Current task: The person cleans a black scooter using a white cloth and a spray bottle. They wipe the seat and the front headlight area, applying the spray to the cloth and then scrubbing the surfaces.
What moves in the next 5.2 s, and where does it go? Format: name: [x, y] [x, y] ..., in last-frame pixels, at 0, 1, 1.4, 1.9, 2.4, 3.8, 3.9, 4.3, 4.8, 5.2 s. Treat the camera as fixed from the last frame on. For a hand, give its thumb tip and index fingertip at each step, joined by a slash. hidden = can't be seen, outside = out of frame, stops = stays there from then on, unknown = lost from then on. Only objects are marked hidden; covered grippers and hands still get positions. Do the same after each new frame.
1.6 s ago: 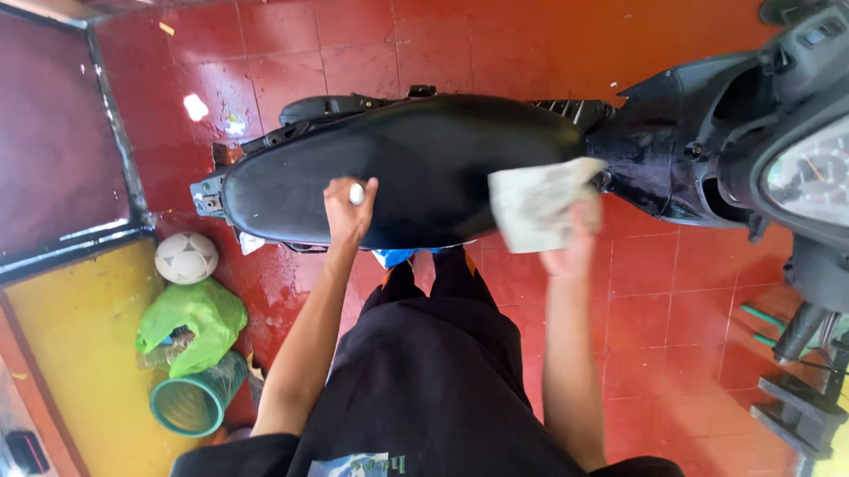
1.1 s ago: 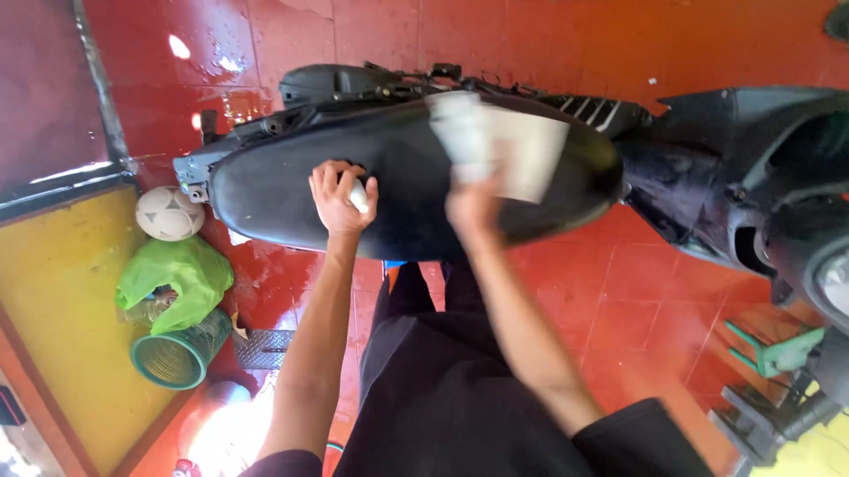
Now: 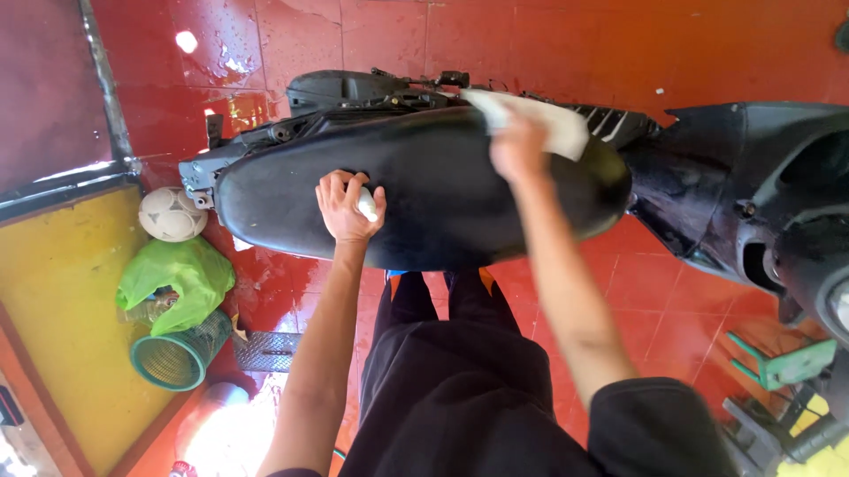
white cleaning cloth: [533, 123] [662, 168] [493, 130] [489, 248] [659, 216] [359, 276] [370, 290] [480, 356] [589, 212] [448, 281]
small white spray bottle: [366, 204] [360, 200] [360, 206] [364, 203] [368, 207] [283, 318] [301, 307] [436, 235] [444, 216] [455, 210]
left hand: [384, 186]/[367, 180] [379, 185]/[362, 181] [379, 189]/[361, 184] [385, 191]/[367, 185] [392, 193]/[371, 187] [314, 312]/[300, 320] [330, 311]/[314, 314] [466, 238]/[468, 222] [466, 210]/[472, 172] [473, 201]/[485, 163]
right hand: [503, 128]/[503, 115] [671, 177]/[677, 169] [447, 125]/[470, 124] [493, 284]/[478, 257] [629, 245]/[637, 230] [373, 291]/[384, 274] [403, 298]/[400, 288] [510, 360]/[504, 347] [554, 222]/[555, 238] [462, 269]/[455, 265]

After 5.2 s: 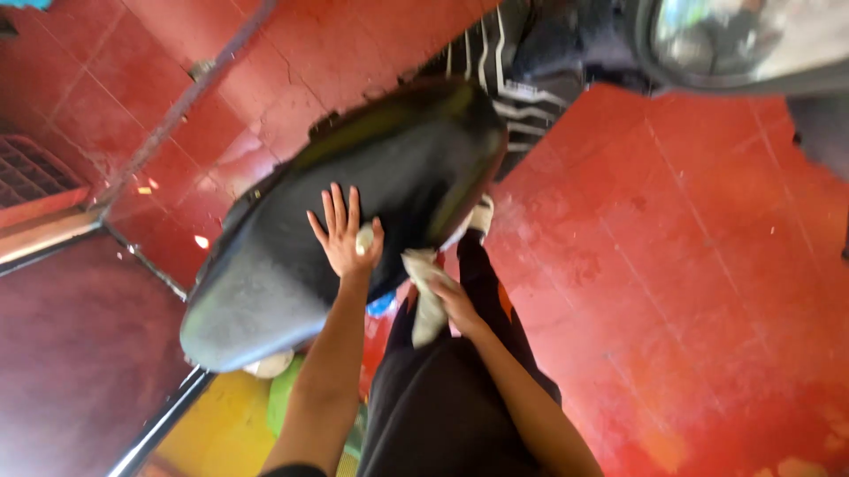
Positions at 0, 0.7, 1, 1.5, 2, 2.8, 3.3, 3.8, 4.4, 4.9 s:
white cleaning cloth: [424, 294] [442, 130] [454, 279] [477, 117] [402, 353] [327, 388] [413, 156] [286, 312] [237, 281] [471, 250]
small white spray bottle: [365, 240] [367, 231] [366, 234] [364, 245] [361, 251] [263, 416] [222, 413] [201, 419] [220, 410] [227, 404]
left hand: [378, 221]/[355, 187] [379, 213]/[357, 180] [379, 219]/[357, 184] [379, 224]/[353, 188] [377, 232]/[351, 201] [281, 393]/[275, 371] [239, 393]/[242, 372] [207, 395]/[216, 375] [234, 381]/[240, 365] [244, 384]/[248, 367]
right hand: [426, 277]/[424, 276] [426, 175]/[442, 135] [479, 258]/[475, 252] [466, 146]/[502, 122] [426, 325]/[424, 324] [316, 364]/[314, 354] [392, 179]/[424, 172] [283, 299]/[290, 292] [255, 309]/[244, 297] [465, 260]/[468, 252]

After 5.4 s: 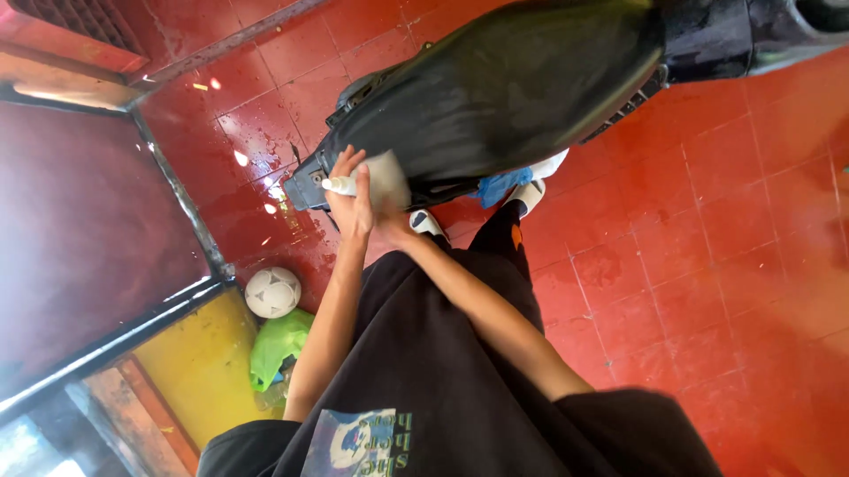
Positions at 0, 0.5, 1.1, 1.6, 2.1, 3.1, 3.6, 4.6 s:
white cleaning cloth: [386, 186] [565, 235] [461, 63] [479, 199] [614, 41] [688, 91] [439, 189] [349, 256]
small white spray bottle: [341, 186] [420, 184] [379, 222] [400, 176] [428, 190] [446, 220] [404, 260] [376, 316]
left hand: [366, 169]/[366, 155] [441, 180]/[435, 158] [402, 203]/[401, 188] [424, 153]/[421, 133] [451, 172]/[439, 147] [464, 208]/[456, 187] [424, 234]/[416, 214] [387, 285]/[391, 276]
right hand: [378, 205]/[392, 198] [586, 226]/[576, 222] [424, 107]/[416, 74] [504, 180]/[492, 180] [579, 57]/[616, 46] [669, 114]/[672, 99] [447, 193]/[455, 200] [371, 218]/[374, 214]

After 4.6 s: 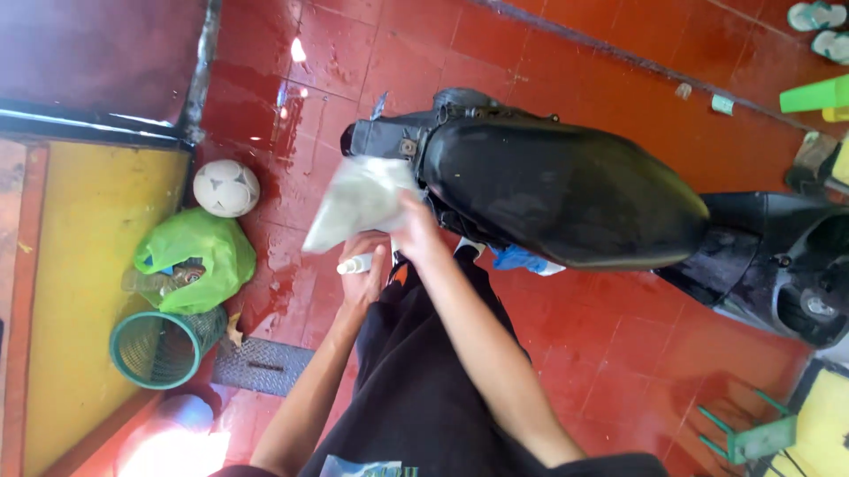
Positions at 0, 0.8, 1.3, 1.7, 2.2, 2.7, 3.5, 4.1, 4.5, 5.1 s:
white cleaning cloth: [361, 200] [523, 306] [650, 259] [590, 137] [696, 235] [588, 183] [641, 235] [590, 233] [692, 326] [761, 373]
small white spray bottle: [356, 264] [443, 198] [504, 157] [502, 156] [494, 160] [498, 159] [579, 248] [649, 423] [727, 467] outside
left hand: [386, 246]/[392, 241] [467, 190]/[465, 190] [521, 151]/[516, 115] [522, 147]/[517, 109] [513, 153]/[513, 115] [518, 155]/[517, 116] [574, 257]/[580, 234] [585, 224]/[569, 194] [675, 316]/[672, 293] [711, 319]/[759, 340]
right hand: [403, 185]/[402, 185] [529, 296]/[526, 291] [687, 260]/[679, 258] [552, 135]/[567, 141] [721, 236]/[713, 234] [548, 207]/[570, 183] [581, 256]/[593, 243] [655, 421]/[652, 401] [727, 456]/[718, 450] [823, 412]/[837, 423]

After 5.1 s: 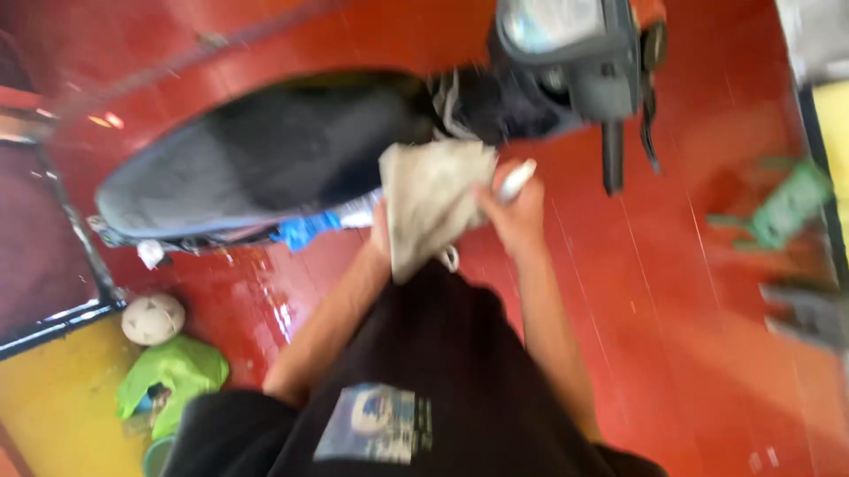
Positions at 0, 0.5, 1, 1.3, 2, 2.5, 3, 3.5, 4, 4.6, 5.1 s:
white cleaning cloth: [431, 199] [495, 75] [493, 130] [497, 153] [482, 101] [459, 105] [459, 111] [454, 127] [475, 138] [469, 169] [455, 155]
small white spray bottle: [515, 182] [593, 149] [634, 117] [628, 121] [625, 112] [619, 96] [568, 100] [568, 188] [590, 175] [591, 101] [556, 28]
left hand: [380, 185]/[425, 169] [506, 134]/[507, 81] [452, 91]/[481, 75] [450, 116]/[487, 121] [428, 74]/[470, 81] [403, 82]/[440, 90] [407, 87]/[443, 97] [417, 90]/[451, 109] [440, 115]/[464, 125] [423, 154]/[447, 154] [416, 138]/[442, 142]
right hand: [468, 196]/[490, 195] [596, 140]/[584, 144] [677, 103]/[615, 128] [673, 100]/[611, 123] [686, 95]/[620, 98] [656, 69]/[614, 90] [571, 83]/[551, 102] [588, 169]/[560, 179] [599, 156]/[576, 171] [592, 73]/[572, 97] outside/[540, 32]

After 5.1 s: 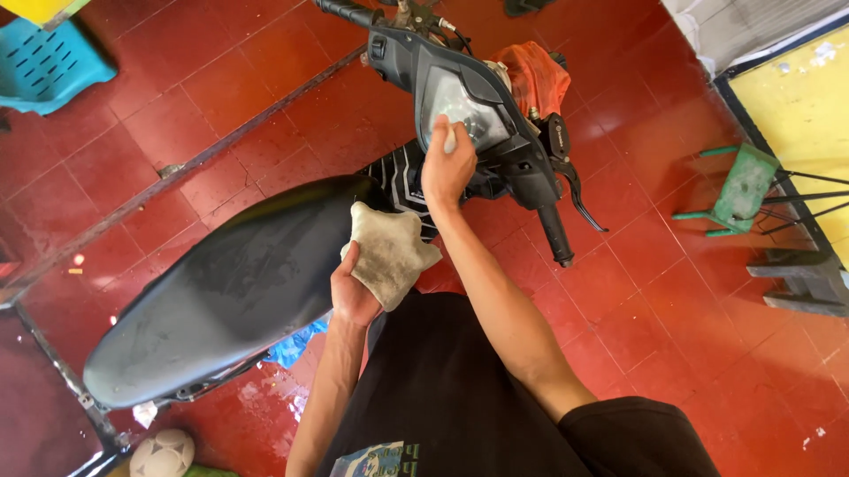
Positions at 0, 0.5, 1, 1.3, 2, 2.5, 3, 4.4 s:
white cleaning cloth: [390, 253] [360, 252] [364, 264] [358, 270] [466, 271] [467, 213] [477, 319] [484, 253]
small white spray bottle: [450, 138] [497, 261] [473, 296] [450, 294] [558, 251] [564, 224] [545, 236] [543, 235]
left hand: [353, 242]/[381, 237] [329, 232]/[357, 236] [337, 240]/[363, 248] [331, 250]/[356, 256] [436, 258]/[453, 251] [511, 220]/[486, 205] [477, 312]/[465, 308] [488, 276]/[475, 259]
right hand: [449, 117]/[438, 141] [502, 244]/[483, 254] [474, 282]/[460, 291] [445, 276]/[440, 283] [539, 262]/[539, 255] [552, 220]/[546, 218] [530, 235]/[527, 235] [520, 243]/[521, 236]

